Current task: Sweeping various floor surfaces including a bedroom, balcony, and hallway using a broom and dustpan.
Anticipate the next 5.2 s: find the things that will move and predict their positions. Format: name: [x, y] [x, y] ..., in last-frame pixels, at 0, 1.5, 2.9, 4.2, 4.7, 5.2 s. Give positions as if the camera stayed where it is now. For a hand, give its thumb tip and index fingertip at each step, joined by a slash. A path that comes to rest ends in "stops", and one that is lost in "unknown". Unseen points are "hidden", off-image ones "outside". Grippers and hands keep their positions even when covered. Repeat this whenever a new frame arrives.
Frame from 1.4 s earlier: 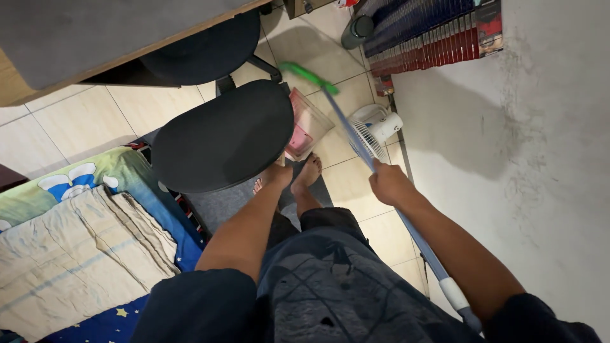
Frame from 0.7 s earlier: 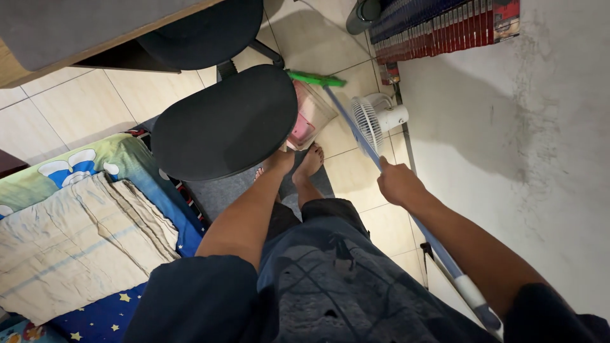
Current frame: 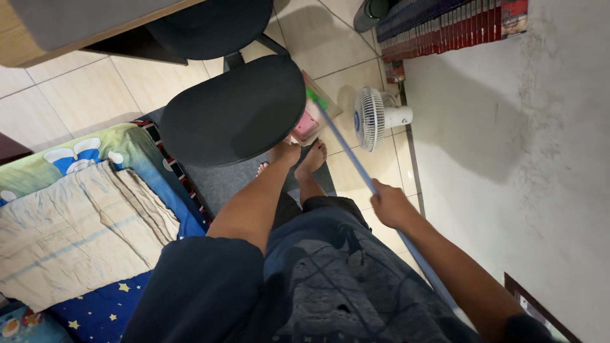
green broom with blue handle: [360, 170] [185, 204] [23, 96] outside outside outside
red and white long-handled dustpan: [311, 119] [122, 179] outside outside outside outside
left hand: [296, 143]/[286, 126] [124, 226]/[127, 219] outside outside outside outside
right hand: [372, 196]/[371, 179] [208, 232]/[212, 214] [25, 102]/[36, 110] outside outside outside

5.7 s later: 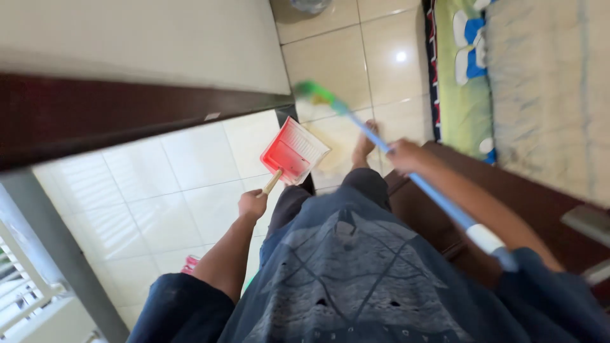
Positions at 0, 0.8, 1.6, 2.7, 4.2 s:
green broom with blue handle: [383, 146] [363, 196] [322, 249] [251, 252] outside
red and white long-handled dustpan: [292, 152] [243, 183] [233, 183] [181, 211] outside
left hand: [264, 194]/[260, 191] [226, 218]/[223, 212] [207, 210]/[207, 203] [170, 236]/[175, 237] [5, 247]/[14, 243]
right hand: [387, 155]/[385, 151] [362, 210]/[366, 208] [316, 258]/[318, 258] [255, 275]/[258, 260] outside

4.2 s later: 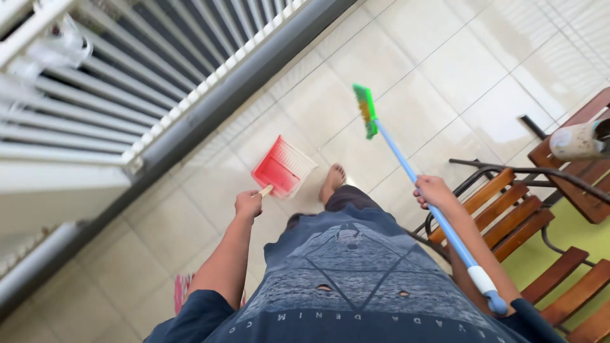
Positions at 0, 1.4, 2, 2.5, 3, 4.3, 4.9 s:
green broom with blue handle: [410, 171] outside outside outside outside outside outside
red and white long-handled dustpan: [281, 169] outside outside outside outside outside outside
left hand: [258, 194]/[256, 190] outside outside outside outside outside outside
right hand: [417, 181]/[410, 177] outside outside outside outside outside outside

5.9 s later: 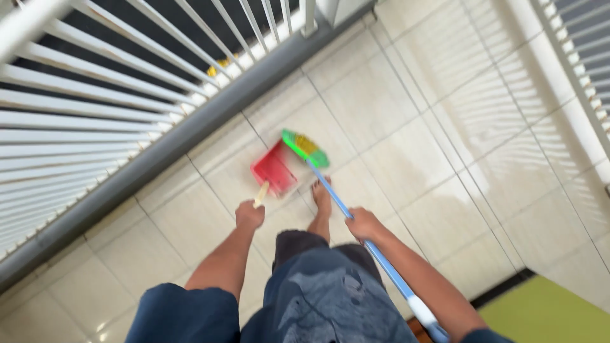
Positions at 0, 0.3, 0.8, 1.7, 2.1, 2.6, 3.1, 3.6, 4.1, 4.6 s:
green broom with blue handle: [343, 208] [382, 190] [320, 225] [312, 225] [293, 236] [316, 228] [254, 258] [278, 245] [255, 278] [251, 317]
red and white long-handled dustpan: [276, 170] [274, 180] [261, 197] [249, 199] [234, 210] [222, 213] [196, 224] [188, 226] [173, 244] [151, 281]
left hand: [262, 205]/[254, 200] [251, 210]/[243, 206] [240, 224]/[237, 224] [223, 228]/[223, 226] [207, 241]/[203, 234] [200, 244]/[195, 238] [180, 253]/[176, 248] [171, 261]/[168, 255] [157, 282]/[154, 275] [126, 326]/[125, 320]
right hand: [348, 219]/[348, 220] [382, 205]/[384, 194] [327, 236]/[329, 226] [314, 235]/[314, 228] [291, 259]/[297, 256] [312, 242]/[320, 237] [257, 265]/[259, 262] [275, 259]/[284, 265] [256, 289]/[258, 277] [259, 326]/[259, 329]

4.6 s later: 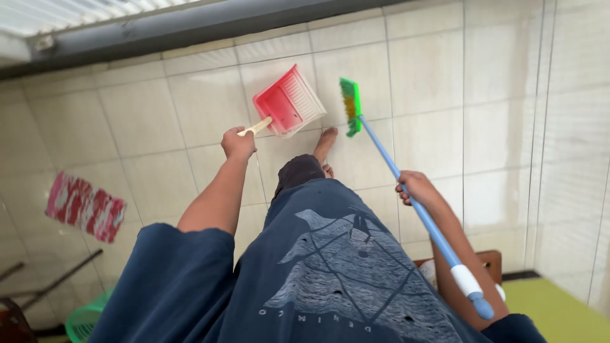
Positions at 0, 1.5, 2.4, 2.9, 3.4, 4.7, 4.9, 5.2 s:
green broom with blue handle: [394, 169] outside outside outside outside outside outside outside
red and white long-handled dustpan: [288, 103] outside outside outside outside outside outside outside
left hand: [249, 132]/[243, 129] outside outside outside outside outside outside outside
right hand: [400, 180]/[398, 182] outside outside outside outside outside outside outside

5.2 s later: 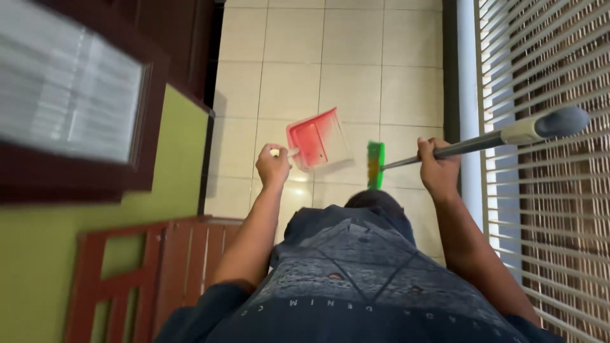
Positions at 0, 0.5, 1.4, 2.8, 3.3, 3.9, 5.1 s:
green broom with blue handle: [415, 159] outside outside outside outside outside outside
red and white long-handled dustpan: [317, 141] [322, 28] outside outside stops
left hand: [283, 149]/[282, 149] [300, 8]/[298, 10] outside outside outside outside outside
right hand: [421, 139]/[422, 158] outside outside outside outside outside outside

